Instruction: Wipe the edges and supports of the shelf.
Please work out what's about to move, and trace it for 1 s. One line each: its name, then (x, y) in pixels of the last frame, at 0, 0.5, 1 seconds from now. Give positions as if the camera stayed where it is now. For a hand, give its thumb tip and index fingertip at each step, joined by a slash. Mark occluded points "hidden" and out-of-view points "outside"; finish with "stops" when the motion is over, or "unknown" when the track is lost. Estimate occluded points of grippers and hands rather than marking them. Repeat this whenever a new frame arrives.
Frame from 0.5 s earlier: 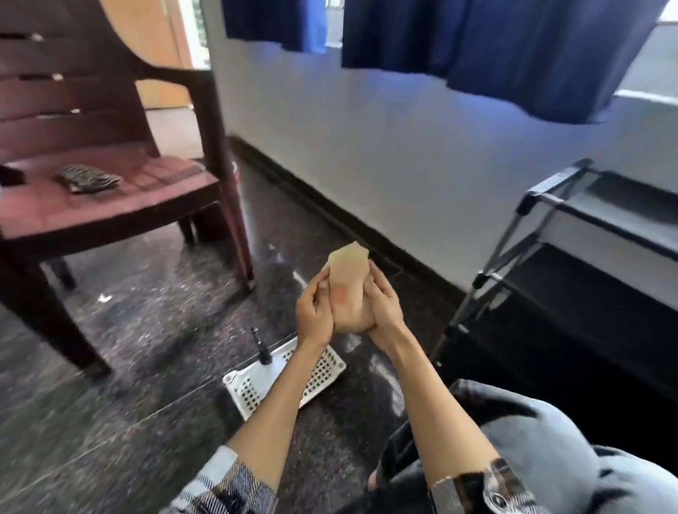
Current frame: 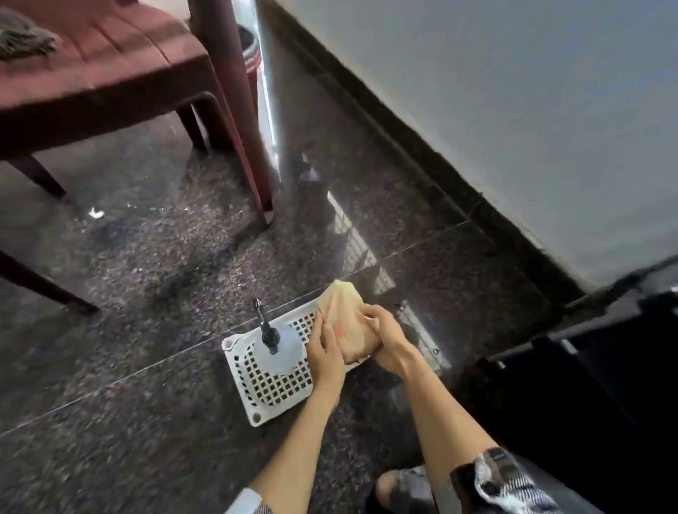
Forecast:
folded beige cloth: (346, 320) (326, 326) (327, 323)
left hand: (326, 322)/(318, 308) (310, 335)/(304, 320) (318, 331)/(307, 313)
right hand: (359, 311)/(350, 312) (342, 319)/(333, 312) (347, 317)/(339, 310)

